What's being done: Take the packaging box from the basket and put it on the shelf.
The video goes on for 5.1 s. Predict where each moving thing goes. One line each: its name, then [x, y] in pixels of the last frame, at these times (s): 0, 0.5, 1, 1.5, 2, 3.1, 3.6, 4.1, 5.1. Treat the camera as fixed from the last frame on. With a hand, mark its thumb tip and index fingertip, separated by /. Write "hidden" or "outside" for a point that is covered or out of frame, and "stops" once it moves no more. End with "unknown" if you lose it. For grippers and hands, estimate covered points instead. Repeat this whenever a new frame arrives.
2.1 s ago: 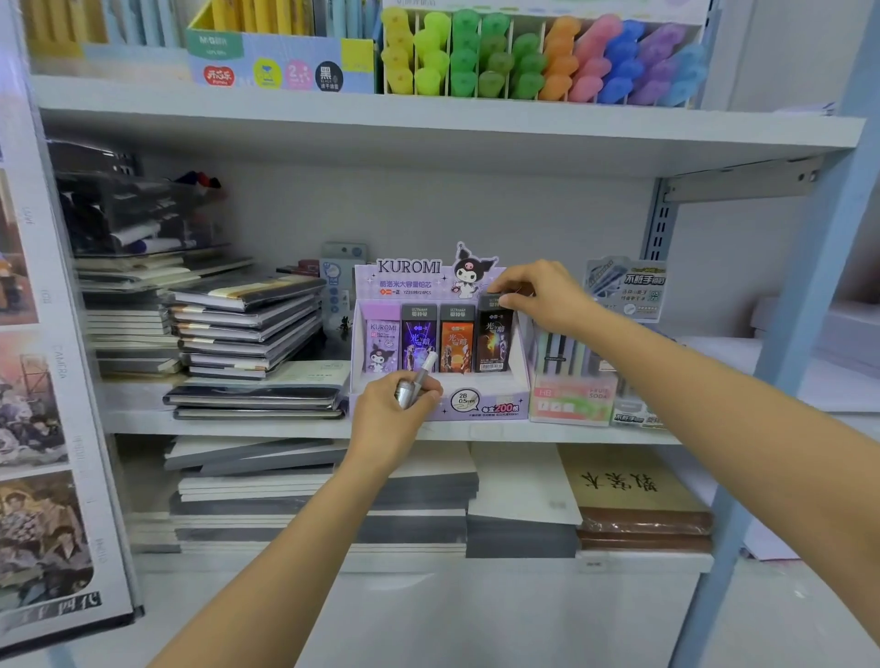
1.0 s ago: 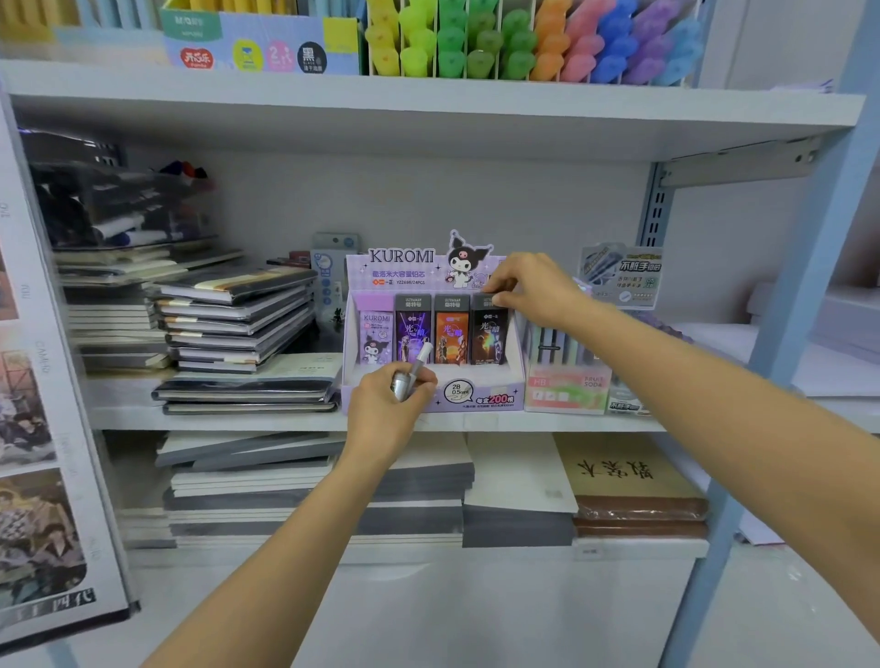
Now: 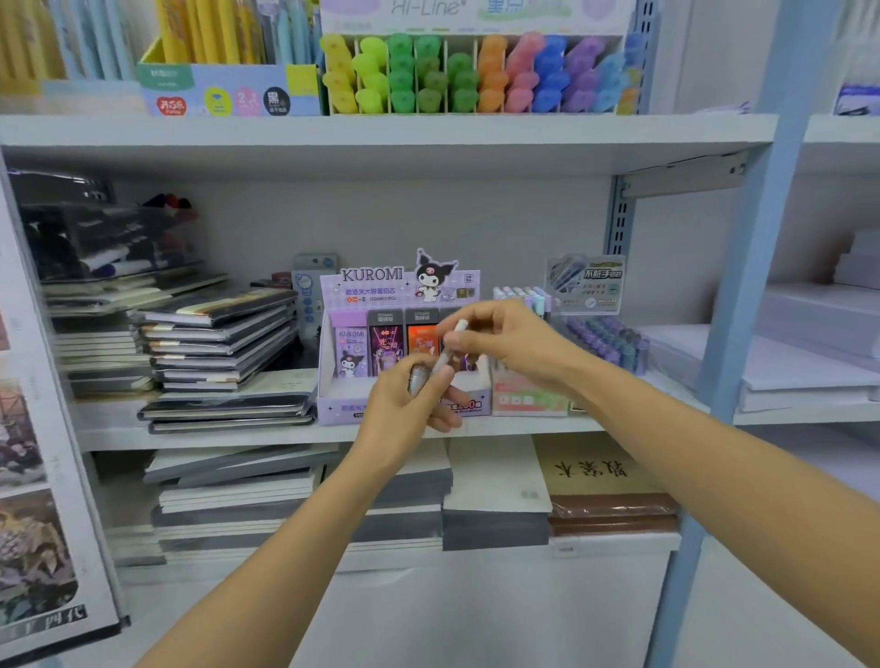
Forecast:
white-capped mechanical pencil: [447, 351] [591, 289] [563, 318] [547, 333] [545, 324] stops
small gray lead tube: [418, 379] [461, 365] [500, 352] [492, 349] [505, 366] [650, 349] [647, 358] stops
left hand: [449, 363]/[454, 365] [477, 360]/[489, 364] [506, 353]/[512, 340] [499, 346]/[511, 344] [519, 368]/[492, 331] [610, 446]/[624, 383] [614, 448]/[626, 385] outside outside
right hand: [446, 338]/[436, 331] [609, 252]/[605, 256] [563, 291]/[558, 296] [549, 305]/[555, 296] [516, 362]/[498, 343] [646, 343]/[645, 330] [647, 358]/[647, 344] [484, 634]/[477, 632] outside

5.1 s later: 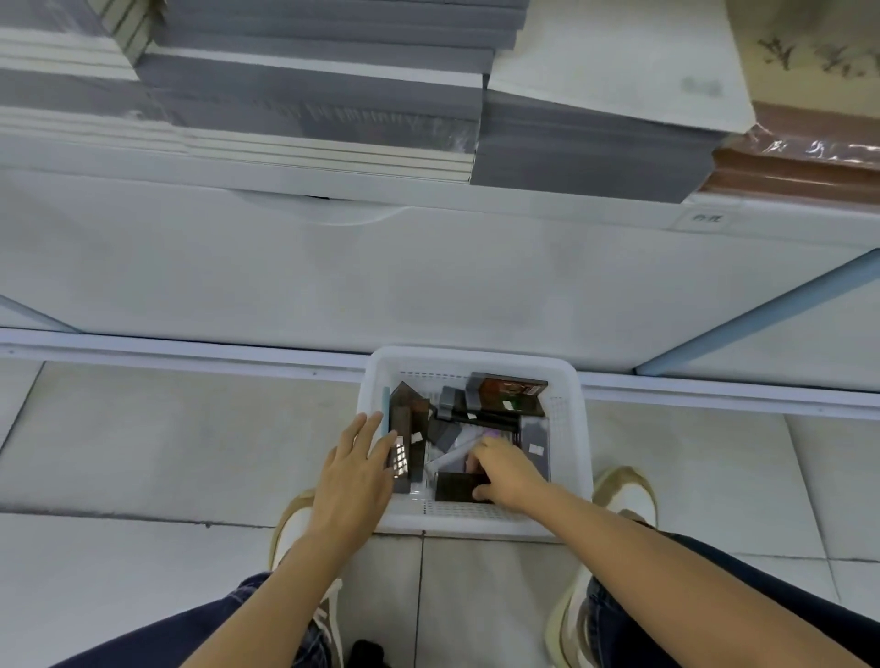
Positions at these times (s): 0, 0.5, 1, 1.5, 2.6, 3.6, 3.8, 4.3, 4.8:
black lead refill box with orange artwork: [461, 486] [387, 441] [336, 456] [331, 448] [546, 93] hidden hidden hidden hidden
light blue mechanical pencil: [386, 410] [387, 422] [387, 432] [401, 400] [678, 116] hidden hidden hidden hidden
left hand: [390, 463]/[393, 426] [394, 416]/[401, 405] [359, 429]/[350, 431] [355, 420]/[343, 422] [616, 14]/outside unknown
right hand: [471, 487]/[466, 464] [381, 442]/[389, 417] [385, 398]/[389, 383] [423, 361]/[428, 361] outside unknown

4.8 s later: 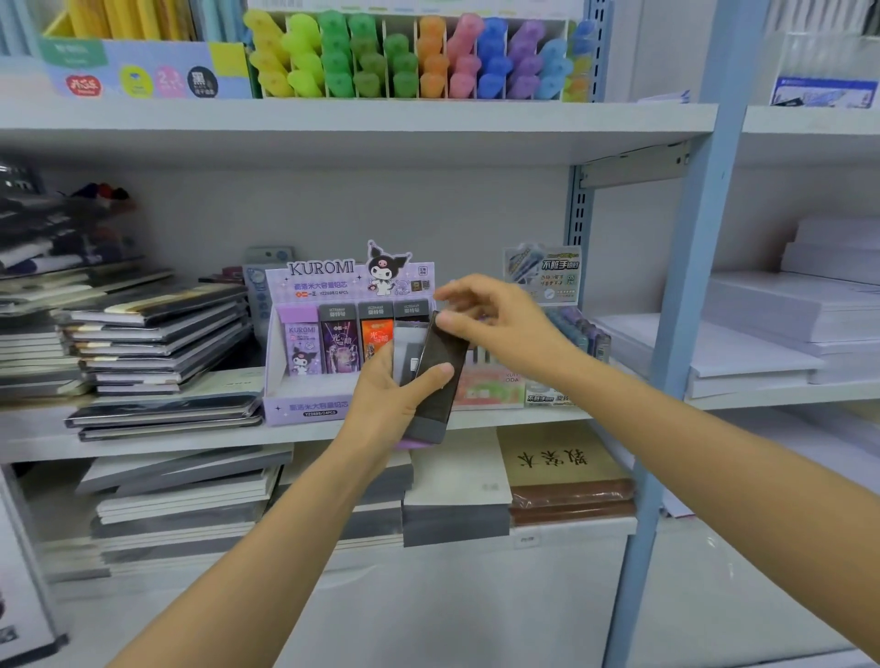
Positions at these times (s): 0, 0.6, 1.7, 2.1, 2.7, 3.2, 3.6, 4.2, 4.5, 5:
black lead refill box with orange artwork: [437, 381] [372, 384] [360, 315] [362, 335] [355, 333] [348, 339] stops
purple Kuromi lead refill box: [408, 358] [324, 436] [261, 415] [272, 415] [292, 415] [296, 411] [329, 388] [303, 365] [334, 359] [318, 338]
left hand: [450, 367]/[434, 347] [326, 366]/[339, 383] [258, 396]/[263, 389] [261, 396]/[266, 385] [284, 398]/[287, 385] [290, 396]/[294, 383] [291, 396]/[290, 382] [276, 378]/[296, 378] [299, 399]/[292, 369] [291, 453]/[286, 399]
right hand: [441, 315]/[434, 299] [391, 391]/[370, 363] [345, 291]/[346, 273] [345, 313]/[342, 300] [337, 312]/[330, 298] [309, 317]/[305, 294] [348, 344]/[336, 333] [318, 381]/[306, 371] [310, 330]/[309, 313] [299, 319]/[303, 307]

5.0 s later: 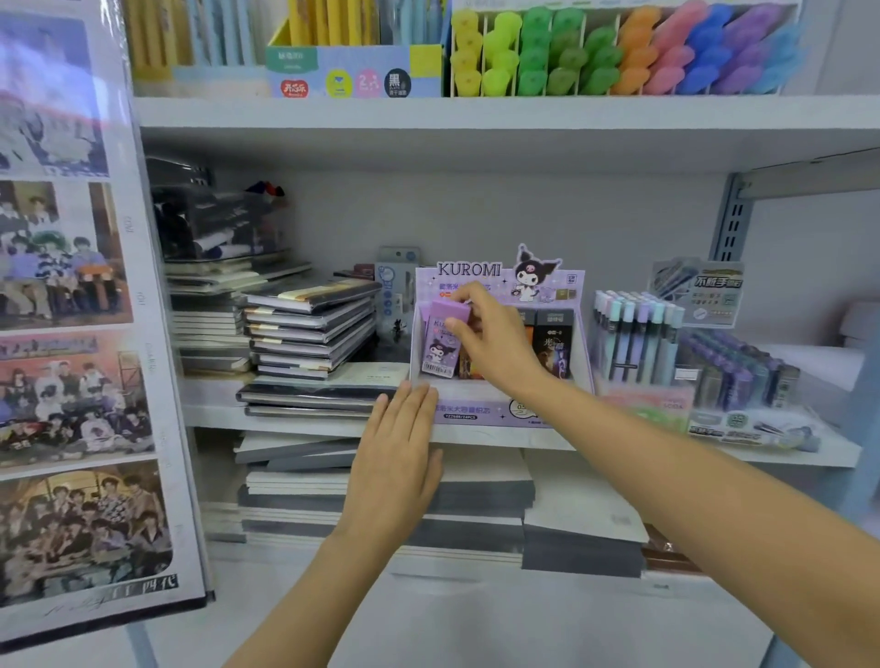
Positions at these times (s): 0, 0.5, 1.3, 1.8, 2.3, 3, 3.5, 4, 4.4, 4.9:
black lead refill box with purple artwork: hidden hidden hidden outside outside outside outside outside outside [563, 563]
black lead refill box with dark artwork: hidden hidden hidden outside outside outside outside outside outside [486, 565]
black lead refill box with orange artwork: hidden hidden hidden hidden hidden hidden hidden hidden outside [464, 624]
left hand: [430, 454]/[429, 397] [428, 451]/[431, 395] [434, 499]/[447, 454] outside outside outside outside outside outside [509, 559]/[502, 557]
right hand: [448, 319]/[452, 307] [438, 323]/[432, 305] [470, 398]/[459, 364] outside outside outside outside outside outside/[521, 665] [549, 519]/[552, 500]

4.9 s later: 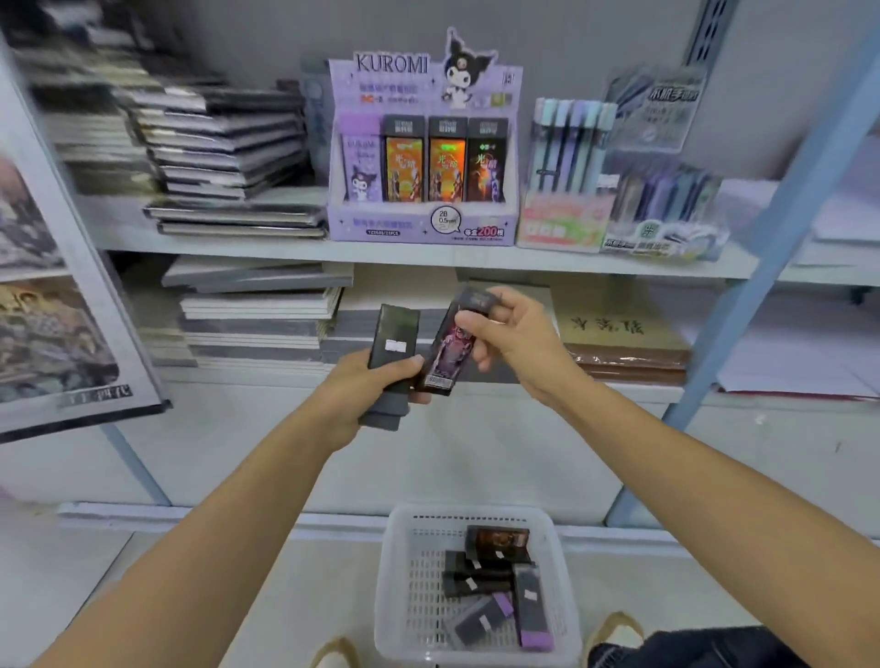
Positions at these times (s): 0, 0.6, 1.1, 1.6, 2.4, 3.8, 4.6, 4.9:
black lead refill box with purple artwork: [455, 342] [471, 125] [438, 137] [437, 134] [436, 148] hidden [442, 88] [442, 88]
black lead refill box with dark artwork: [393, 353] [374, 179] [368, 185] [370, 185] [372, 185] [448, 142] [508, 119] [487, 152]
black lead refill box with orange artwork: [384, 408] [372, 262] [373, 256] [376, 258] [373, 258] [400, 185] [402, 218] [399, 216]
left hand: [423, 357]/[422, 360] [415, 209]/[408, 208] [405, 214]/[398, 206] [405, 212]/[400, 207] [405, 213]/[399, 204] [447, 160]/[427, 155] [431, 214]/[429, 205] [428, 215]/[427, 204]
right hand: [459, 322]/[465, 307] [477, 111]/[492, 84] [438, 132]/[442, 111] [439, 132]/[442, 109] [443, 130]/[443, 112] [485, 171]/[471, 187] [530, 77]/[523, 59] [498, 113]/[492, 103]

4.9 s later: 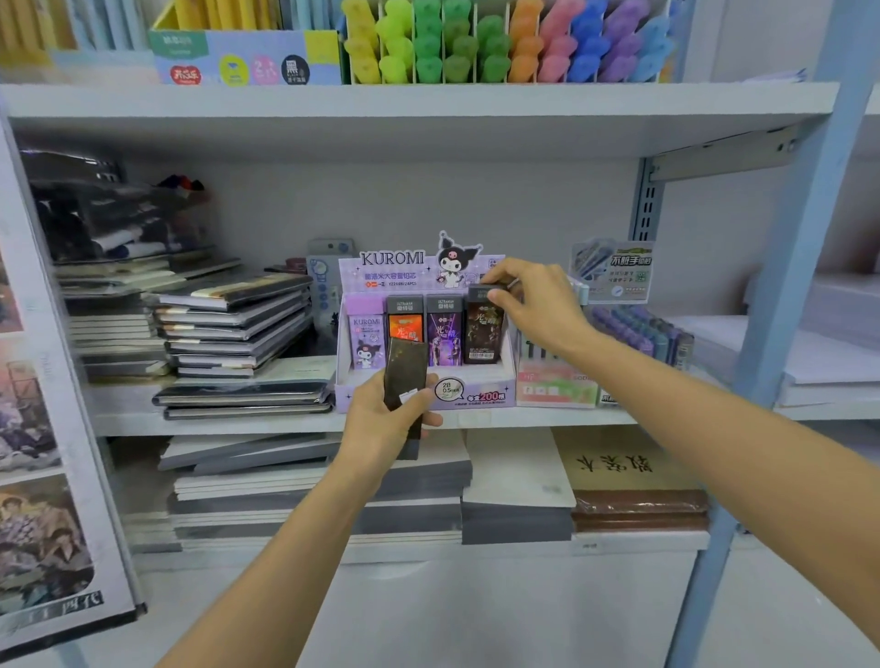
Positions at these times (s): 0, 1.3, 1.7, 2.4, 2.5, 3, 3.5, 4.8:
black lead refill box with orange artwork: [404, 388] [452, 374] [446, 360] [459, 371] [469, 332] [406, 333] [405, 337] hidden
left hand: [433, 387]/[431, 375] [462, 400]/[448, 390] [389, 332]/[412, 361] [458, 395]/[441, 366] [441, 408]/[412, 351] [414, 437]/[401, 368] [413, 442]/[403, 374] outside
right hand: [488, 292]/[482, 283] [473, 323]/[461, 305] [479, 367]/[465, 352] [467, 338]/[459, 327] [486, 302]/[485, 293] [417, 315]/[414, 305] [415, 322]/[411, 303] outside

